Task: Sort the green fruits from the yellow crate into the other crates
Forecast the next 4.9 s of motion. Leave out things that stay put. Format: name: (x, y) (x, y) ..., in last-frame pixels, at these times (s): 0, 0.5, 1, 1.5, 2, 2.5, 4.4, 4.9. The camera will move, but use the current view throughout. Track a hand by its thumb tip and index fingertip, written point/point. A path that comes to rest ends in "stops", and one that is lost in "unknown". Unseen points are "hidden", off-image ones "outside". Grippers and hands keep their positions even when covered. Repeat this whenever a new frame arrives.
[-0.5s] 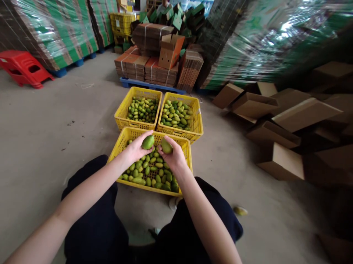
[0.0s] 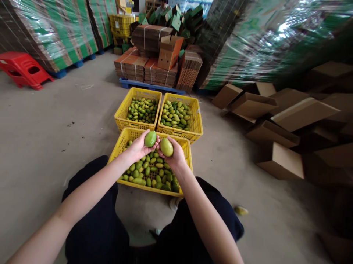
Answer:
dark green mango: (150, 139) (144, 138) (151, 142) (152, 145) (148, 144) (145, 121) hidden hidden
yellow-green mango: (167, 147) (169, 144) (170, 147) (169, 148) (176, 149) (183, 153) hidden hidden
left hand: (150, 130)/(157, 135) (144, 130)/(147, 130) (145, 133)/(153, 129) (148, 135)/(155, 130) (151, 147)/(155, 140) (133, 126)/(134, 121) (138, 168)/(138, 163) (139, 162)/(138, 157)
right hand: (166, 135)/(162, 140) (172, 137)/(166, 133) (176, 140)/(173, 135) (174, 141)/(172, 136) (179, 143)/(177, 138) (185, 148)/(183, 143) (157, 164)/(157, 161) (157, 166)/(156, 164)

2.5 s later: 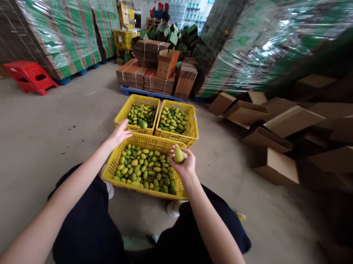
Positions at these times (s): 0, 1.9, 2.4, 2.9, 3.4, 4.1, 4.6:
light green mango: hidden hidden hidden (150, 156) (144, 158) (141, 148) (157, 139)
left hand: (132, 128)/(133, 125) (135, 169)/(136, 165) (137, 163)/(136, 159) (149, 162)/(152, 150) (144, 163)/(144, 155) (145, 153)/(143, 149) (160, 143)/(161, 145)
right hand: (180, 149)/(178, 145) (155, 167)/(155, 164) (154, 169)/(153, 167) (151, 152)/(149, 154) (148, 161)/(148, 163) (146, 174)/(148, 174) (171, 139)/(168, 141)

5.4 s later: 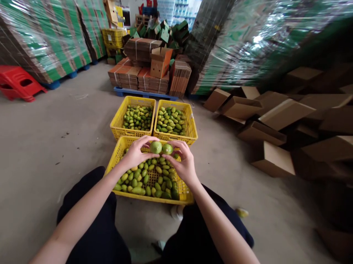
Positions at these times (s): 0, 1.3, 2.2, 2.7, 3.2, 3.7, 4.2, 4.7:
light green mango: (156, 147) (148, 141) (143, 145) (143, 145) (142, 145) (141, 145) (139, 145) (143, 147)
plump green mango: (167, 150) (170, 148) (165, 153) (162, 154) (162, 154) (160, 154) (168, 151) (165, 149)
left hand: (160, 155)/(159, 141) (145, 137)/(150, 136) (145, 135)/(148, 140) (142, 137)/(149, 139) (140, 134)/(146, 140) (146, 134)/(146, 139) (142, 138)/(143, 140) (143, 140)/(149, 140)
right hand: (165, 153)/(167, 144) (172, 146)/(170, 143) (165, 142)/(163, 149) (163, 144)/(162, 146) (161, 146)/(162, 149) (160, 145)/(157, 145) (166, 142)/(168, 148) (167, 140)/(163, 143)

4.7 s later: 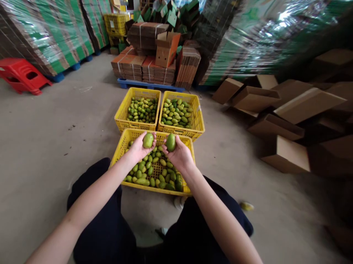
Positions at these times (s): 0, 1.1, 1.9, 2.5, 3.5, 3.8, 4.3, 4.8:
light green mango: (148, 140) (154, 139) (161, 137) hidden (160, 138) (160, 139) (159, 138) (159, 144)
plump green mango: (171, 142) (171, 143) (173, 137) (173, 148) (179, 141) (172, 141) (173, 140) (172, 145)
left hand: (148, 132)/(154, 133) (153, 134)/(160, 136) (165, 146)/(160, 126) (167, 155)/(175, 140) (164, 145)/(159, 134) (162, 144)/(160, 135) (164, 145)/(157, 133) (159, 137)/(161, 144)
right hand: (173, 133)/(169, 136) (172, 138)/(167, 143) (168, 142)/(170, 128) (165, 149)/(166, 134) (174, 145)/(183, 135) (168, 145)/(176, 137) (166, 143)/(175, 134) (172, 132)/(168, 143)

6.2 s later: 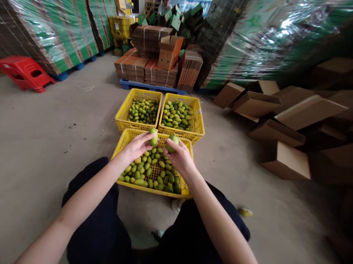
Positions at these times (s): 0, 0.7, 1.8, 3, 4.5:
left hand: (154, 134)/(156, 133) (148, 129)/(151, 130) (145, 136)/(152, 132) (154, 136)/(155, 135) (133, 177)/(132, 181)
right hand: (167, 139)/(172, 141) (179, 133)/(174, 127) (174, 139)/(173, 137) (175, 137)/(173, 130) unknown

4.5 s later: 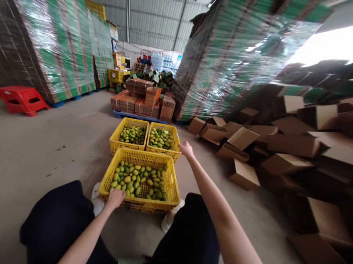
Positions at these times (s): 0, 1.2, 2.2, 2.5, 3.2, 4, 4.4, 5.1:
long pale green mango: (129, 199) (129, 199) (129, 199) (129, 199) (129, 199) (129, 199) (152, 186) (149, 195)
left hand: (124, 190)/(123, 196) (127, 192)/(124, 194) (120, 189)/(119, 193) (121, 189)/(121, 194) (122, 189)/(122, 195) (121, 185)/(121, 191) (121, 193)/(120, 196) (135, 200)/(135, 193)

